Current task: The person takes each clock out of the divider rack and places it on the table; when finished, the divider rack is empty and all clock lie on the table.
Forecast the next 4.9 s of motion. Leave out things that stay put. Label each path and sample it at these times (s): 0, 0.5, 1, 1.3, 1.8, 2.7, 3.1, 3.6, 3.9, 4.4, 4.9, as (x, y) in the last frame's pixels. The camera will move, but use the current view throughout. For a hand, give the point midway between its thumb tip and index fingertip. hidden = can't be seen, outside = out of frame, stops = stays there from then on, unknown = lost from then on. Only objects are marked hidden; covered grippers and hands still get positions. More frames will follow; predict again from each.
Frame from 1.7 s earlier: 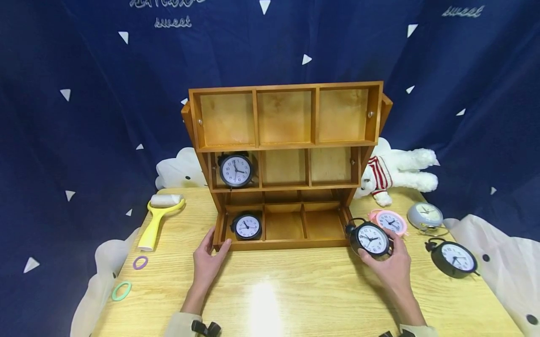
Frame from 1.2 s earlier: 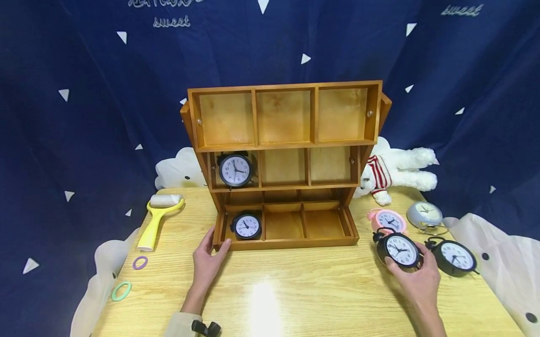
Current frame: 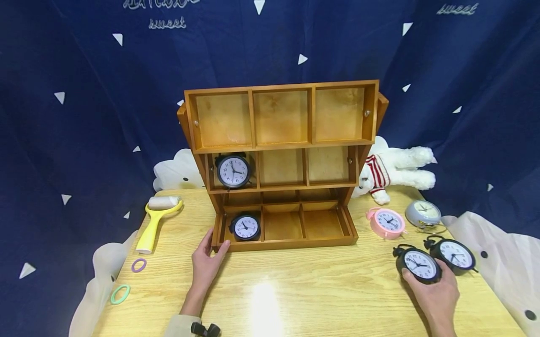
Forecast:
left hand: (223, 234) (223, 234) (223, 234) (223, 234) (223, 234) (223, 233) (213, 221) (223, 189) (230, 178) (235, 175) (238, 173)
right hand: (423, 266) (424, 258) (386, 235) (365, 231) (350, 227) stops

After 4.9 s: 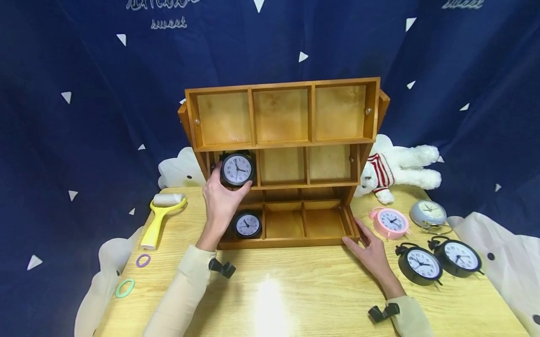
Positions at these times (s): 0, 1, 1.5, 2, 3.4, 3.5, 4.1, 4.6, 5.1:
black twin-bell alarm clock: (237, 169) (237, 169) (235, 172) (224, 187) (181, 210) (183, 209) (198, 203) (202, 205) (201, 207)
left hand: (239, 171) (240, 170) (237, 174) (224, 190) (184, 213) (186, 211) (199, 205) (204, 208) (203, 208)

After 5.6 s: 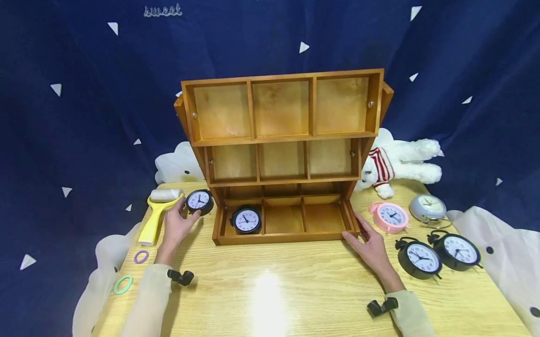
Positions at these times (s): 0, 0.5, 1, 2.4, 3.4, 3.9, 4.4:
left hand: (194, 204) (195, 206) (213, 210) (250, 218) stops

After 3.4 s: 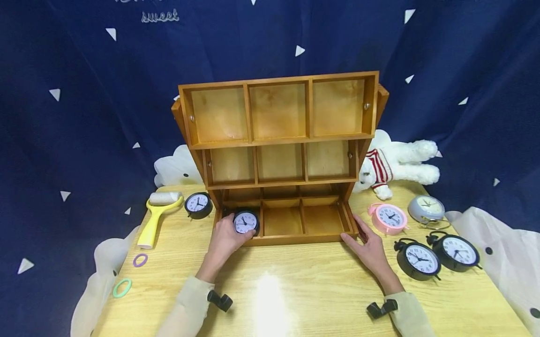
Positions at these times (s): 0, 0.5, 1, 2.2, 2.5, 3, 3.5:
black twin-bell alarm clock: (246, 223) (245, 223) (246, 222) (232, 218) (222, 223) (200, 231) (188, 239)
left hand: (246, 223) (247, 224) (249, 224) (235, 220) (226, 224) (203, 232) (191, 239)

